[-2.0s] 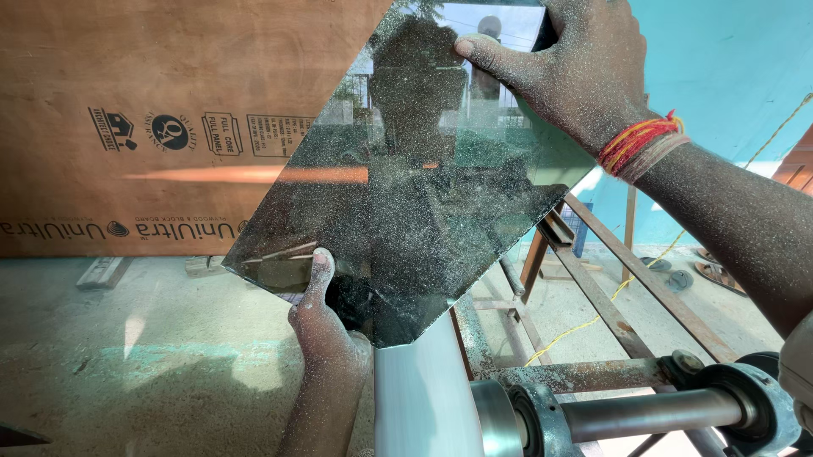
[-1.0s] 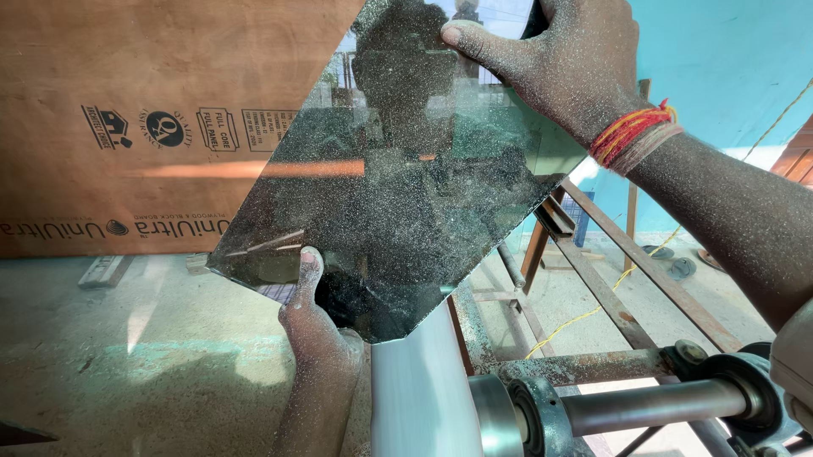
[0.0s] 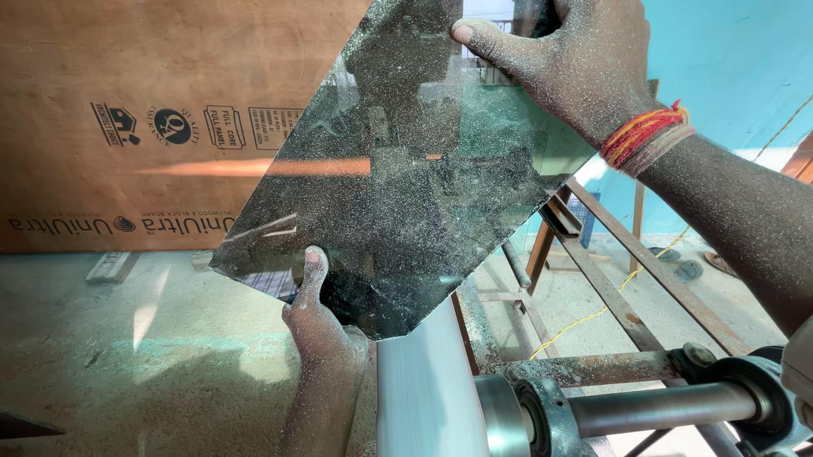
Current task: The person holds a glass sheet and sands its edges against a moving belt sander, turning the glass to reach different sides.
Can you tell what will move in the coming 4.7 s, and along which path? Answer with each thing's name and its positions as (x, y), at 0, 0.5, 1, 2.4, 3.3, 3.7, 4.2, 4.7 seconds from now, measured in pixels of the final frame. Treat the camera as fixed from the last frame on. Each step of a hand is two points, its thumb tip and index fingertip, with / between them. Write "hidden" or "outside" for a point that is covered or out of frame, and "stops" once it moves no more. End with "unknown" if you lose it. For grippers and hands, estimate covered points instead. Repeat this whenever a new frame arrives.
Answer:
dark tinted glass sheet: (405, 154) (405, 154) (405, 153) (414, 149) (415, 150) (421, 152) stops
left hand: (316, 254)/(326, 265) (315, 251)/(326, 255) (314, 254)/(322, 258) (317, 243)/(334, 243) (318, 239)/(327, 248) (326, 236)/(331, 250) stops
right hand: (478, 52)/(523, 26) (485, 55)/(524, 44) (478, 56)/(520, 23) (487, 52)/(540, 5) (473, 47)/outside (480, 52)/(532, 3) (494, 55)/(553, 66) (496, 56)/(557, 71)

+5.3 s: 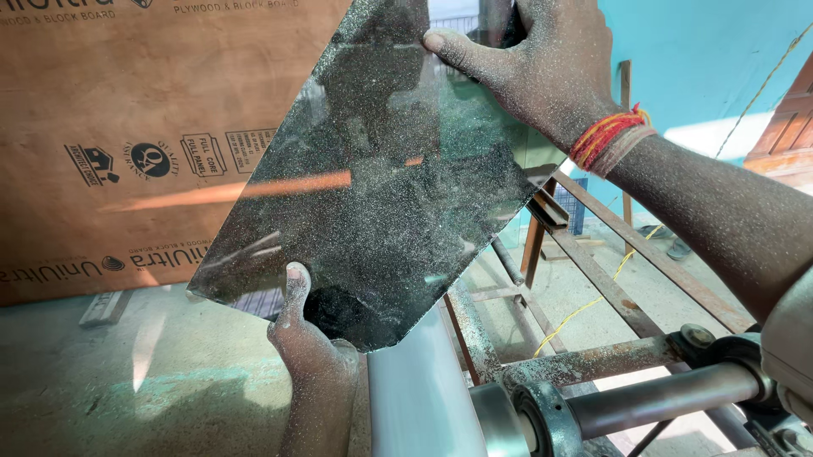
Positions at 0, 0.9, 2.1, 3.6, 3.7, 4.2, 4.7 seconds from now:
left hand: (297, 265)/(311, 259) (282, 284)/(296, 263) (290, 279)/(297, 254) (298, 274)/(303, 254) stops
right hand: (448, 59)/(494, 37) (457, 73)/(504, 7) (471, 88)/(519, 17) (483, 86)/(539, 19) (498, 90)/(532, 21) (489, 81)/(531, 31) (482, 78)/(520, 25)

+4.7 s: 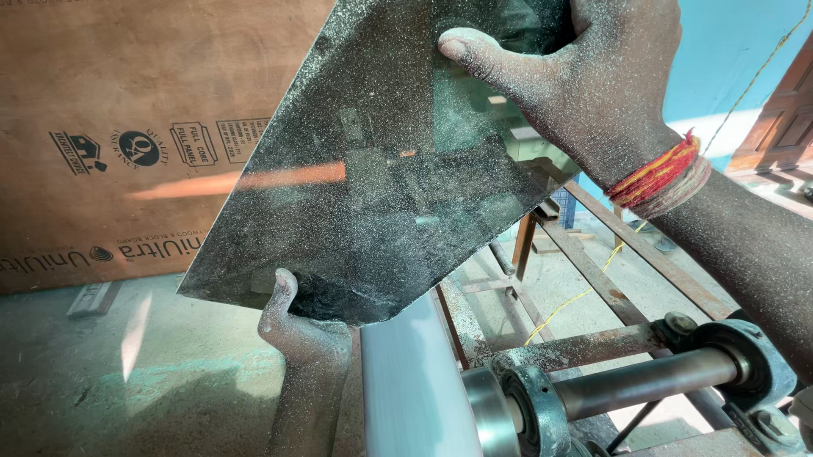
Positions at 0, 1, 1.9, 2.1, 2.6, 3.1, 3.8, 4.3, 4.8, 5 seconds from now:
dark tinted glass sheet: (380, 149) (381, 150) (403, 150) (404, 151) (407, 152) (400, 155) (395, 157) stops
left hand: (286, 268)/(293, 243) (289, 273)/(292, 248) (302, 259)/(307, 238) (304, 254)/(318, 238) (309, 248)/(316, 239) (305, 255)/(318, 246) (301, 259)/(311, 248) stops
right hand: (481, 70)/(521, 15) (498, 90)/(541, 15) (501, 53)/(545, 5) (499, 54)/(539, 12) (495, 54)/(550, 72) (479, 50)/(520, 22) (483, 50)/outside (467, 46)/outside (474, 51)/(512, 14) (470, 48)/(510, 3)

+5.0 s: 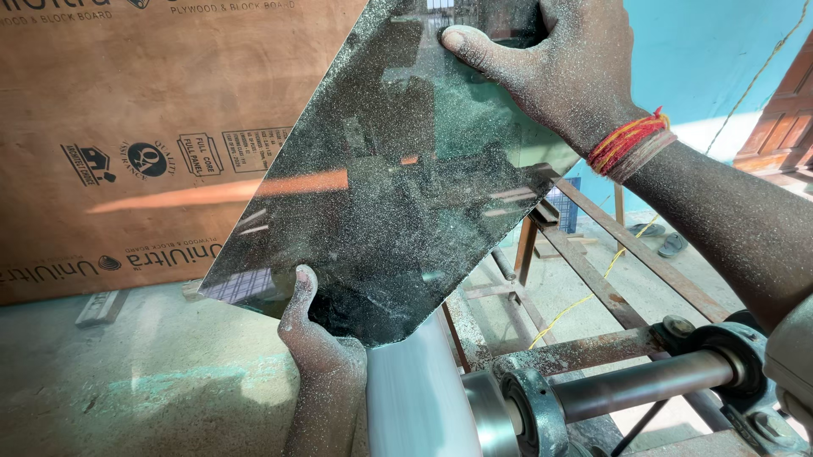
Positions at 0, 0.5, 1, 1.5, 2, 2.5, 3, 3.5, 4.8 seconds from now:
dark tinted glass sheet: (393, 164) (401, 159) (401, 161) (406, 161) (410, 162) (408, 165) (406, 165) (410, 165) (396, 168)
left hand: (305, 267)/(314, 257) (310, 263)/(324, 255) (311, 265)/(324, 253) (307, 255)/(313, 240) (317, 251)/(323, 246) (318, 257)/(324, 257) (314, 258)/(322, 261) (318, 254)/(322, 252) (288, 268)/(310, 261)
right hand: (467, 60)/(506, 16) (476, 56)/(515, 15) (478, 54)/(517, 6) (491, 62)/(537, 77) (493, 66)/(542, 87) (481, 70)/(534, 89) (481, 72)/(532, 89) (485, 70)/(539, 90) (473, 68)/(522, 96)

